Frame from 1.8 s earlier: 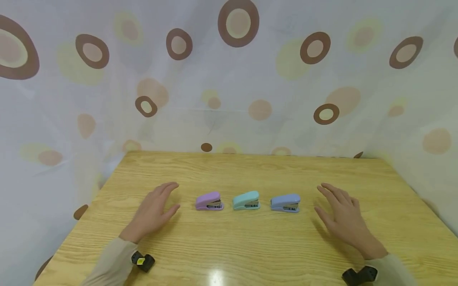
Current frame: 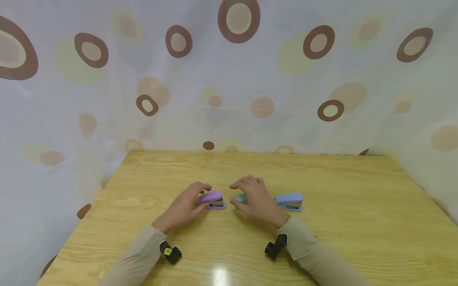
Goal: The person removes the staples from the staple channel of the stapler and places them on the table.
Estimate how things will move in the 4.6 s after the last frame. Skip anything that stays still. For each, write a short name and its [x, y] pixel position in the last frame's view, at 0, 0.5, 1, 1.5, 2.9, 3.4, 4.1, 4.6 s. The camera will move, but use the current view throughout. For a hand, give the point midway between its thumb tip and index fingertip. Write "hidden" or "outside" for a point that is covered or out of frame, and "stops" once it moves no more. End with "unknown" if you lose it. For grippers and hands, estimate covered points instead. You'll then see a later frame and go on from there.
purple stapler: [213, 201] [213, 201] [214, 201] [213, 200] [200, 203] [201, 202] [208, 205] [208, 205]
left hand: [216, 195] [221, 194] [221, 195] [221, 193] [196, 194] [204, 195] [212, 201] [212, 204]
right hand: [235, 194] [228, 199] [228, 203] stops

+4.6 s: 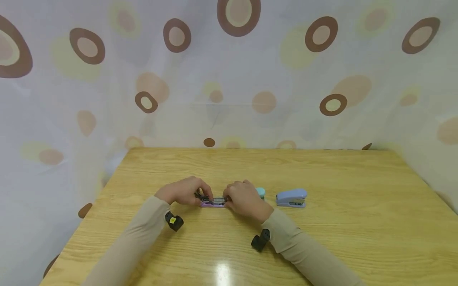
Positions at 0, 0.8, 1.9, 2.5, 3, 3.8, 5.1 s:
purple stapler: [209, 203] [207, 201] [207, 202] [209, 202] [210, 203] [210, 204] [217, 207]
strip of staples: hidden hidden hidden hidden [218, 199] [230, 196] [255, 242]
left hand: [213, 201] [212, 201] [211, 202] [211, 202] [211, 202] [213, 200] [221, 195]
right hand: [229, 201] [229, 199] [222, 200] [223, 199] [225, 197] [232, 196] [258, 240]

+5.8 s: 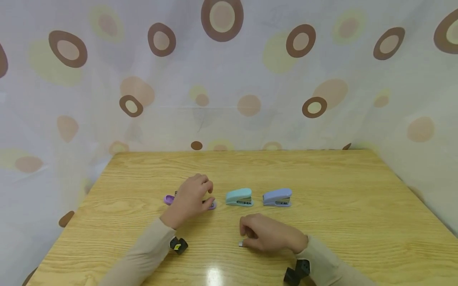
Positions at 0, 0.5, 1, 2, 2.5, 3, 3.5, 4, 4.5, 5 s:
mint green stapler: [239, 198] [239, 198] [239, 198] [245, 196] [244, 198] [244, 199] [242, 199] [236, 200] [232, 201] [228, 200]
left hand: [218, 194] [229, 194] [241, 194] [252, 192] [252, 192] [249, 191] [247, 188] [233, 188] [222, 188] [214, 193]
right hand: [247, 236] [256, 212] [256, 194] [254, 199] stops

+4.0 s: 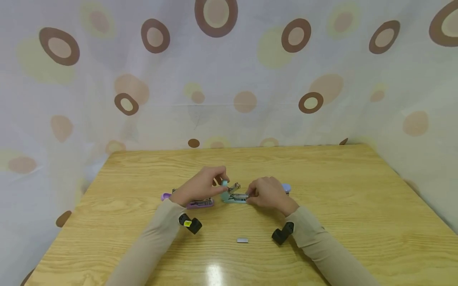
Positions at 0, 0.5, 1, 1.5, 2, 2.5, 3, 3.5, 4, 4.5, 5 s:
mint green stapler: [233, 195] [229, 195] stops
strip of staples: hidden hidden hidden hidden hidden hidden hidden hidden [241, 195] [243, 197] [253, 212]
left hand: [230, 184] [220, 185] [212, 190] stops
right hand: [251, 197] [251, 197] [251, 197] [251, 196] [247, 193] [244, 196] [246, 196] [248, 195] [247, 192] [246, 195] [254, 212]

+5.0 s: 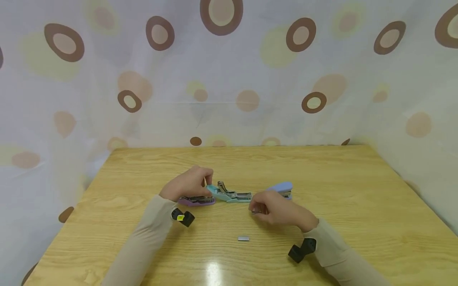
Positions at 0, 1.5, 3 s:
mint green stapler: [228, 195] [229, 195] [239, 197]
strip of staples: [255, 211] [260, 237] [262, 237]
left hand: [216, 190] [221, 188] [247, 184]
right hand: [256, 211] [262, 229] [302, 179]

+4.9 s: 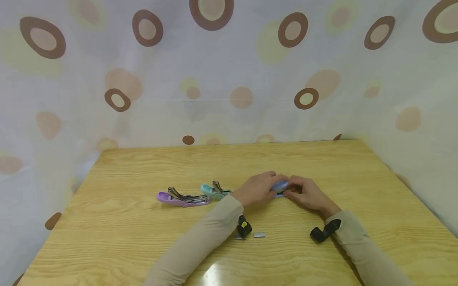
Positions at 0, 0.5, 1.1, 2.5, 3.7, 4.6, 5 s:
blue stapler: [279, 188] [278, 189] [274, 187] [267, 190] [262, 191] stops
left hand: [285, 183] [285, 183] [282, 182] [259, 184] [249, 186] [253, 185] [253, 184]

